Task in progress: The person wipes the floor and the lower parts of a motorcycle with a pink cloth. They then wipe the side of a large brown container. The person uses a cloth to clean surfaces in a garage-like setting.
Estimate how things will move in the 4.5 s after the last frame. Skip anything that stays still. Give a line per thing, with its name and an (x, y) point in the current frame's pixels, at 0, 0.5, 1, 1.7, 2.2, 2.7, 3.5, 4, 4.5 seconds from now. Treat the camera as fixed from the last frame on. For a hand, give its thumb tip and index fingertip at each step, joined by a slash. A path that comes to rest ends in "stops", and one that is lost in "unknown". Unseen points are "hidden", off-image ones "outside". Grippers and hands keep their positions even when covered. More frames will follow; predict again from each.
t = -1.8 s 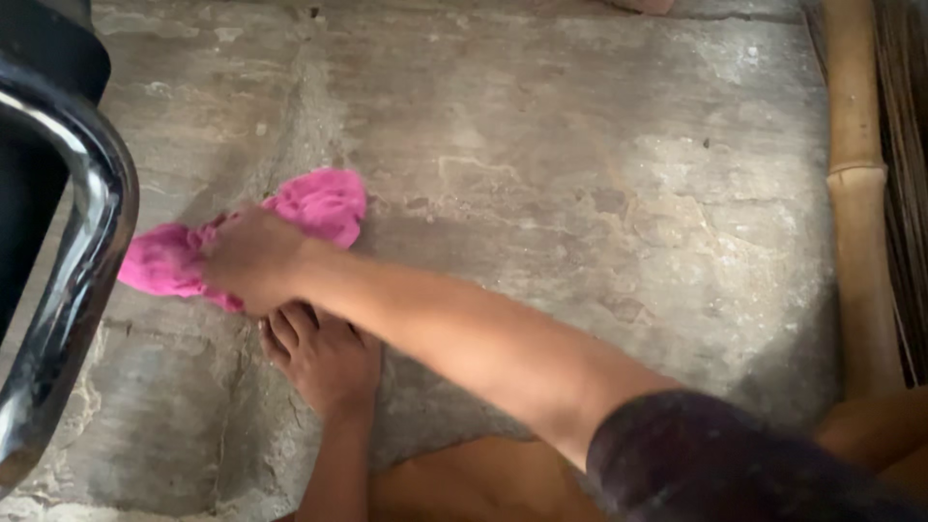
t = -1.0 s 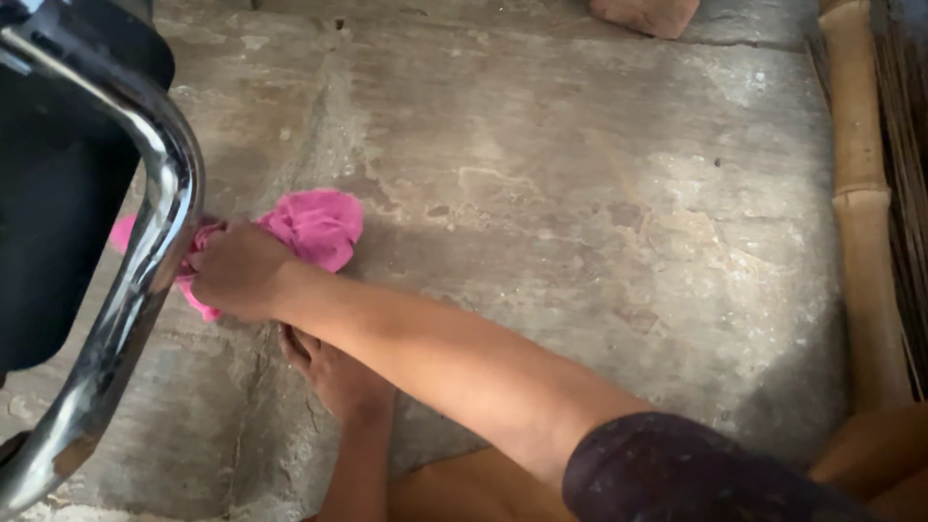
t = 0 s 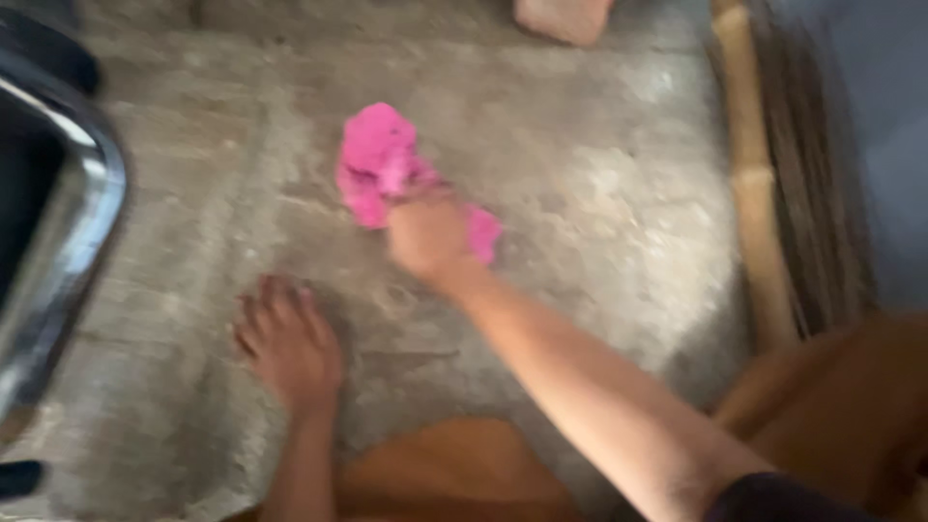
pink cloth: (406, 181) (322, 270) (451, 274) (366, 227) (487, 238) (325, 264) (459, 246) (281, 285) (434, 287)
left hand: (308, 296)/(279, 277) (369, 295)/(274, 235) (509, 346)/(502, 275) (388, 226)/(362, 190) (537, 298)/(536, 240) (343, 285)/(322, 252) (517, 277)/(518, 232) (300, 300)/(283, 268) (451, 349)/(465, 304)
right hand: (400, 224)/(399, 214) (299, 201)/(287, 199) (476, 213)/(469, 195) (500, 163)/(497, 140) (485, 186)/(477, 162) (422, 239)/(435, 190) (428, 190)/(428, 160) (453, 204)/(455, 166) (454, 212)/(452, 173)

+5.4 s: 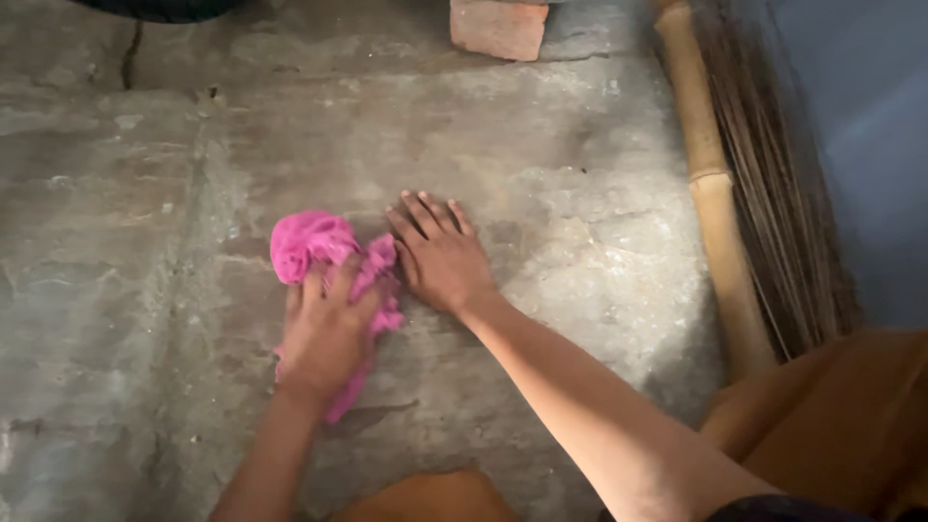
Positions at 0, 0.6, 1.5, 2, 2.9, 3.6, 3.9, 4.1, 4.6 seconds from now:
pink cloth: (336, 290) (354, 226) (311, 246) (335, 204) (338, 267) (301, 186) (248, 179) (221, 198) (142, 312)
left hand: (372, 328)/(384, 290) (413, 259)/(417, 219) (356, 266)/(354, 216) (360, 211)/(366, 175) (371, 305)/(392, 264) (330, 193)/(340, 167) (283, 161)/(282, 149) (246, 179)/(240, 169) (180, 290)/(142, 271)
right hand: (403, 252)/(393, 213) (415, 259)/(414, 210) (415, 250)/(412, 205) (419, 244)/(418, 204) (413, 245)/(409, 204) (402, 252)/(397, 212) (410, 250)/(405, 214) (408, 249)/(403, 212) (393, 258)/(392, 219)

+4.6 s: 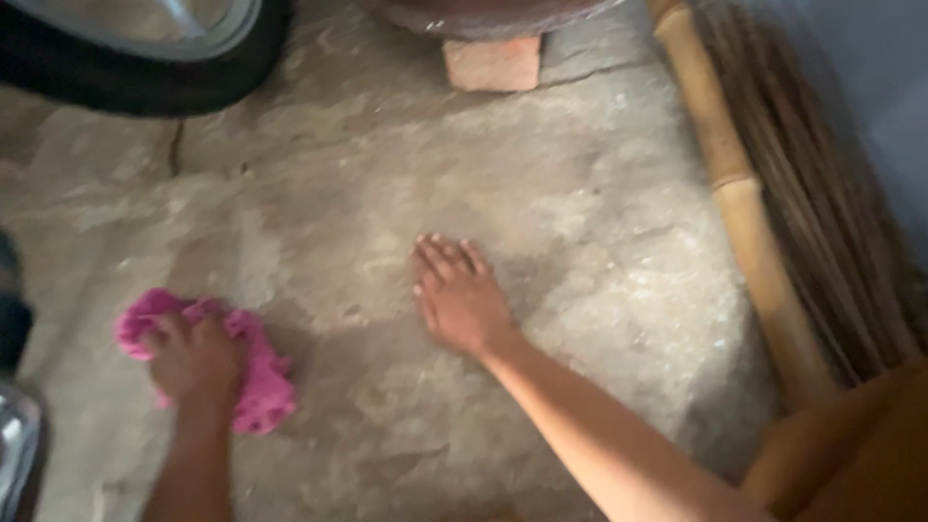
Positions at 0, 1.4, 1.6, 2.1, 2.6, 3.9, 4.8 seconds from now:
pink cloth: (210, 352) (287, 368) (328, 326) (334, 289) (356, 299) (291, 286) (276, 268)
left hand: (240, 331)/(208, 315) (290, 367)/(295, 325) (357, 318)/(326, 269) (361, 278)/(344, 245) (408, 309)/(403, 267) (286, 265)/(295, 241) (298, 246)/(283, 224)
right hand: (423, 292)/(420, 252) (419, 304)/(402, 275) (423, 306)/(406, 278) (431, 303)/(408, 275) (430, 309)/(409, 274) (419, 305)/(390, 277) (414, 306)/(387, 279)

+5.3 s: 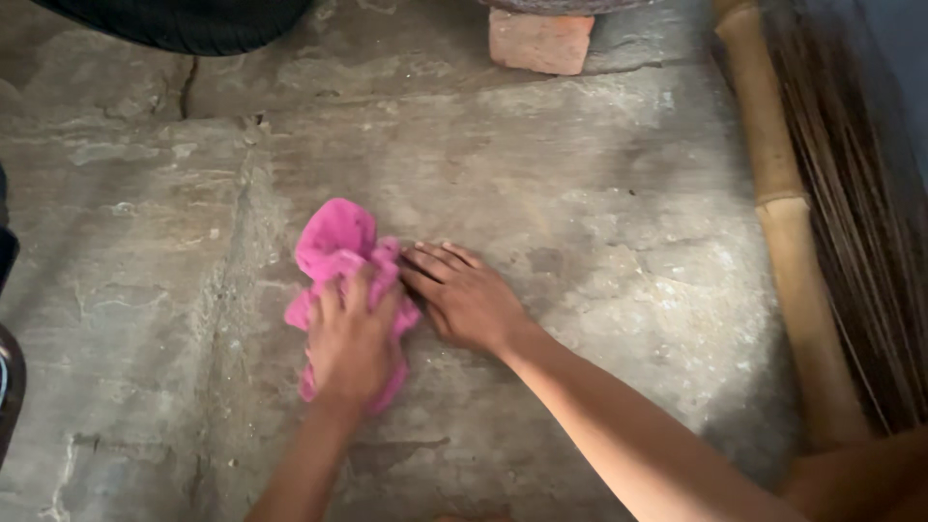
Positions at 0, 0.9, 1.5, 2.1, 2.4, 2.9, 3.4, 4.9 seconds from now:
pink cloth: (348, 297) (329, 276) (321, 278) (320, 264) (292, 258) (334, 302) (317, 268) (255, 408)
left hand: (388, 329)/(394, 280) (370, 299)/(369, 254) (353, 270)/(331, 229) (346, 261)/(335, 214) (319, 249)/(297, 206) (362, 309)/(350, 255) (346, 260)/(323, 220) (174, 473)/(144, 441)
right hand: (424, 300)/(401, 265) (421, 301)/(396, 267) (424, 306)/(395, 271) (417, 298)/(393, 262) (418, 302)/(392, 267) (420, 300)/(395, 270) (420, 303)/(391, 271) (228, 488)/(201, 417)

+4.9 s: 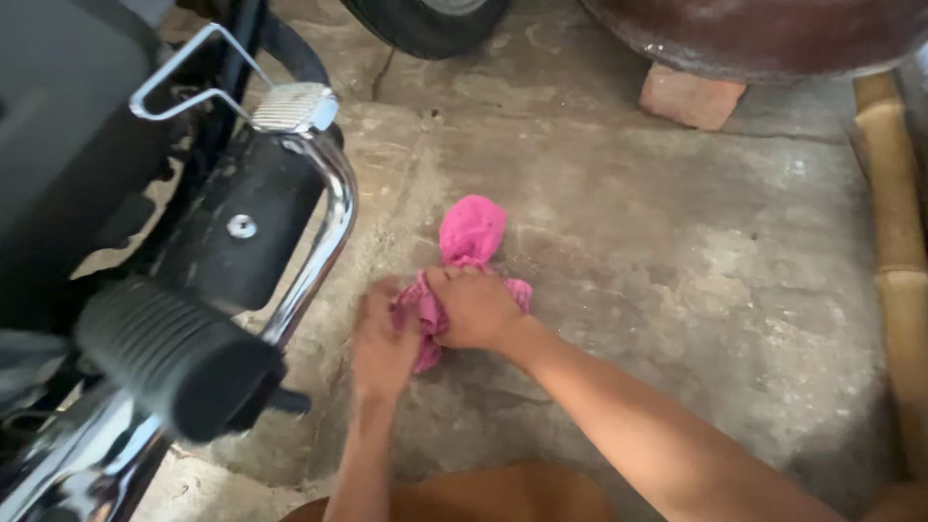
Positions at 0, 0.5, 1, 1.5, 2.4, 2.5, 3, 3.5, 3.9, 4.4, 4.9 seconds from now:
pink cloth: (464, 278) (459, 322) (469, 322) (462, 323) (323, 86) (293, 19) outside outside outside outside outside
left hand: (408, 307)/(394, 282) (414, 363)/(398, 327) (431, 358)/(414, 326) (432, 351)/(415, 326) (285, 112)/(237, 38) (276, 74)/(213, 1) (195, 120)/outside (260, 7)/outside outside outside outside
right hand: (436, 330)/(429, 276) (430, 391)/(407, 327) (435, 389)/(423, 327) (436, 389)/(425, 325) (324, 112)/(264, 4) (302, 63)/outside outside outside outside outside outside

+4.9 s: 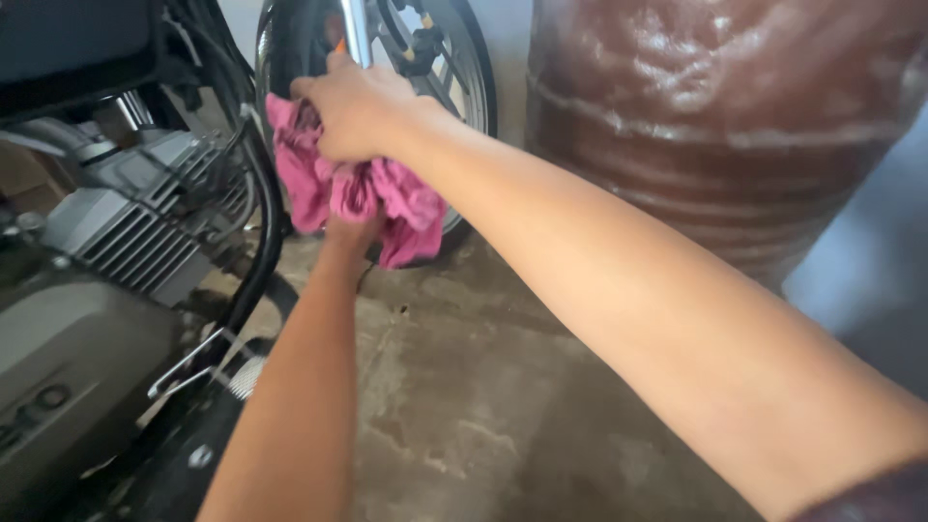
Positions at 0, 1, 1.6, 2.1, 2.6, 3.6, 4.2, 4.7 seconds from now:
pink cloth: (355, 177) (329, 149) (321, 105) (480, 46) outside (749, 70) (767, 103) (680, 125)
left hand: (391, 186)/(377, 156) (385, 198)/(390, 185) (379, 199)/(371, 196) (419, 98)/(382, 1) (669, 117)/(644, 46) unknown
right hand: (327, 153)/(296, 91) (309, 108)/(250, 64) (277, 40)/outside unknown

